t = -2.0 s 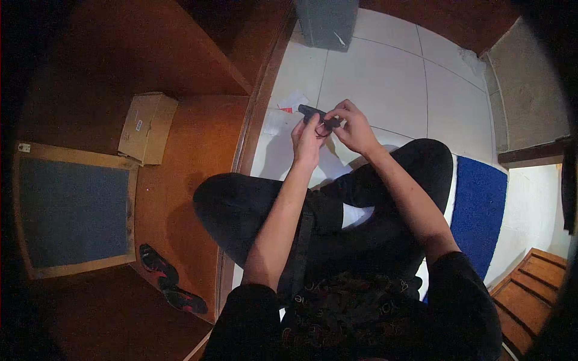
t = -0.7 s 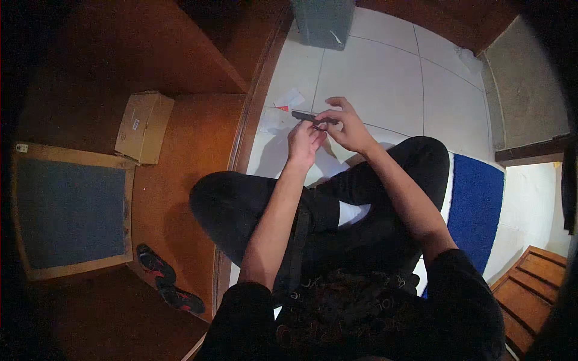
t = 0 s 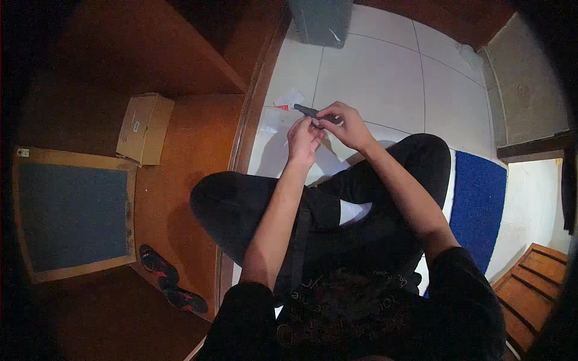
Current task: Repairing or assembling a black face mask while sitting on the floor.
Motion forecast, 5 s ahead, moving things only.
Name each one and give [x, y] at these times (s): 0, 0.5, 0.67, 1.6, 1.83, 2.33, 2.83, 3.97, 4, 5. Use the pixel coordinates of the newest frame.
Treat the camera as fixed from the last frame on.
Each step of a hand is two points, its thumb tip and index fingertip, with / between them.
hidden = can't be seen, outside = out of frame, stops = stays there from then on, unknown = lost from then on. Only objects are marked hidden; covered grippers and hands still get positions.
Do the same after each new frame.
black face mask: [314, 114] [317, 114] [316, 113] [316, 113] [314, 116] [311, 125] [319, 121] stops
left hand: [309, 117]/[312, 118] [303, 115]/[310, 120] [299, 113]/[309, 119] [301, 116]/[305, 120] [299, 117]/[304, 122] [296, 116]/[305, 123] [306, 118]/[308, 116] stops
right hand: [323, 123]/[321, 115] [327, 122]/[324, 115] [328, 121]/[325, 114] [326, 114]/[324, 100] [326, 119]/[321, 105] [330, 132]/[314, 120] [330, 123]/[317, 112] [331, 122]/[318, 112] [330, 121]/[318, 112] [323, 121]/[319, 114]

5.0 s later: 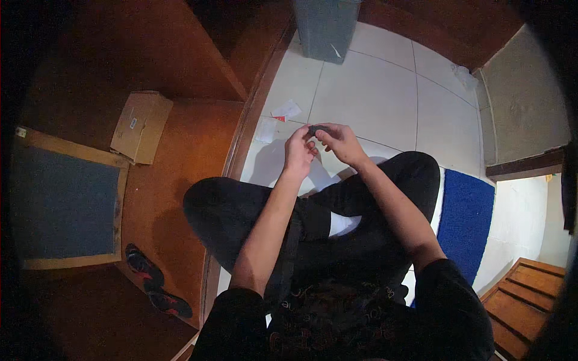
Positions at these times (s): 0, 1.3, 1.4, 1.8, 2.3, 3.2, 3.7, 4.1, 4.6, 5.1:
left hand: [306, 128]/[310, 126] [324, 134]/[319, 132] [323, 134]/[319, 133] [311, 130]/[310, 128] [311, 128]/[311, 129] [317, 128]/[312, 124] [308, 127]/[298, 119] [308, 127]/[306, 121] [304, 123]/[310, 129] [301, 123]/[305, 126]
right hand: [318, 134]/[315, 127] [326, 126]/[323, 124] [326, 126]/[323, 124] [321, 134]/[318, 122] [319, 137]/[324, 137] [321, 138]/[331, 137] [321, 135]/[323, 130] [320, 136]/[322, 130] [320, 133]/[322, 128] [323, 132]/[325, 127]

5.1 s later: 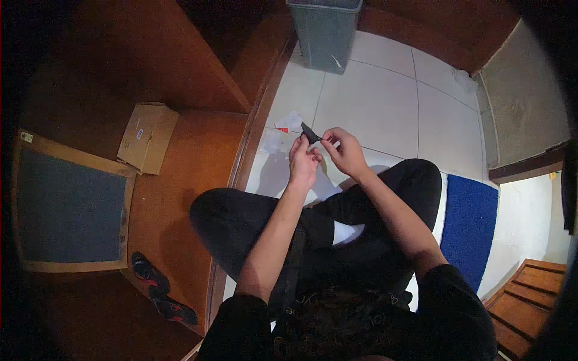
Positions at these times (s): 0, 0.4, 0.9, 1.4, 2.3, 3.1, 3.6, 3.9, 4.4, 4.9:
black face mask: [310, 134] [308, 136] [306, 136] [315, 140] [322, 141] [319, 145] [319, 141] [316, 136] [325, 145] [316, 140]
left hand: [303, 134]/[308, 138] [308, 137]/[311, 136] [308, 138]/[310, 137] [321, 141]/[318, 137] [317, 135]/[321, 144] [315, 143]/[318, 145] [311, 141]/[316, 140] [309, 143]/[313, 140] [319, 142]/[325, 143] [311, 140]/[311, 142]
right hand: [325, 142]/[327, 138] [324, 144]/[325, 140] [324, 145]/[326, 140] [328, 141]/[331, 136] [336, 134]/[335, 130] [328, 139]/[328, 136] [323, 144]/[326, 139] [331, 133]/[329, 133] [335, 126]/[329, 127] [321, 138]/[321, 146]

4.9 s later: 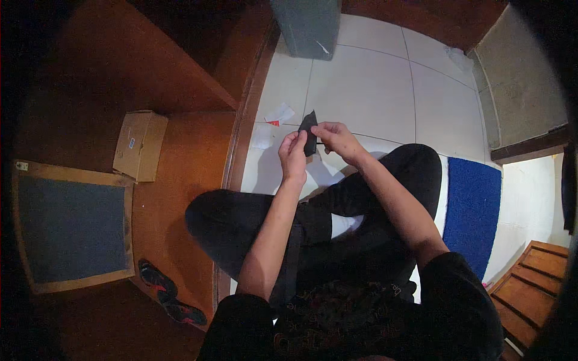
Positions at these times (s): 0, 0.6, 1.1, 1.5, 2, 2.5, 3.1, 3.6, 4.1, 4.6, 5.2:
black face mask: [309, 132] [307, 131] [306, 135] [314, 126] [329, 80] outside hidden hidden hidden hidden hidden
red Panda Special label card: [280, 115] [280, 115] [280, 115] [280, 115] [280, 115] [280, 115] [280, 115] [280, 115] [277, 122] [289, 110] [313, 123]
left hand: [303, 132]/[304, 133] [308, 134]/[315, 143] [309, 136]/[315, 141] [301, 131]/[305, 134] [312, 132]/[310, 129] [320, 127]/[315, 124] [345, 170]/[339, 163] [339, 176]/[330, 173] [336, 176]/[331, 173] [309, 133]/[302, 134] [303, 124]/[304, 126]
right hand: [313, 129]/[315, 137] [317, 131]/[310, 124] [313, 137]/[313, 135] [326, 122]/[325, 128] [344, 76]/[343, 72] [327, 12]/[324, 20] [313, 140]/[312, 129] [288, 150]/[282, 132] [287, 143]/[286, 125] [298, 113]/[299, 102] [328, 122]/[323, 118]

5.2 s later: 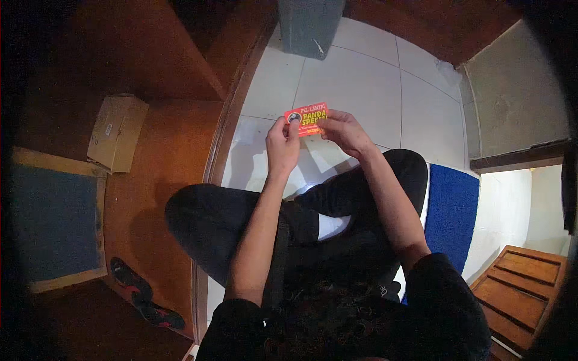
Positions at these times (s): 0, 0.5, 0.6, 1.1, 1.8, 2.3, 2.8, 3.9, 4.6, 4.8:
red Panda Special label card: [307, 120] [300, 117] [298, 117] [298, 115] [299, 114] [300, 112] [299, 113] [306, 104] stops
left hand: [295, 121]/[294, 123] [279, 114]/[286, 115] [278, 114]/[283, 114] [279, 114]/[286, 115] [292, 118]/[300, 126] [287, 116]/[293, 127] [283, 117]/[288, 124] [273, 123]/[281, 123] [285, 118]/[287, 118] [285, 120]/[286, 119]
right hand: [320, 120]/[315, 117] [313, 122]/[313, 125] [313, 121]/[312, 125] [315, 118]/[311, 120] [313, 119]/[309, 119] [314, 117]/[311, 119] [316, 116]/[309, 117] [328, 109]/[319, 108] stops

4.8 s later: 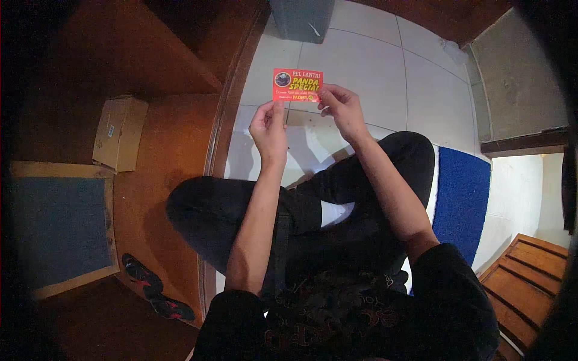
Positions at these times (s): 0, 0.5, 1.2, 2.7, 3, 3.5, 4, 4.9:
red Panda Special label card: [298, 86] [313, 70] outside hidden hidden hidden hidden hidden
small white paper slip: hidden [244, 123] [244, 123] [251, 134] [309, 103] [307, 112] [309, 128] [298, 115]
left hand: [279, 104]/[281, 103] [316, 125]/[314, 121] [333, 147]/[324, 132] [334, 175]/[329, 169] [318, 131]/[312, 131] [295, 110]/[298, 109] [303, 118]/[301, 113] [289, 115]/[286, 113]
right hand: [322, 91]/[316, 90] [336, 82]/[333, 79] outside [260, 133]/[257, 128] [312, 97]/[311, 94] [312, 103]/[310, 95] [310, 110]/[308, 102] [302, 117]/[308, 111]

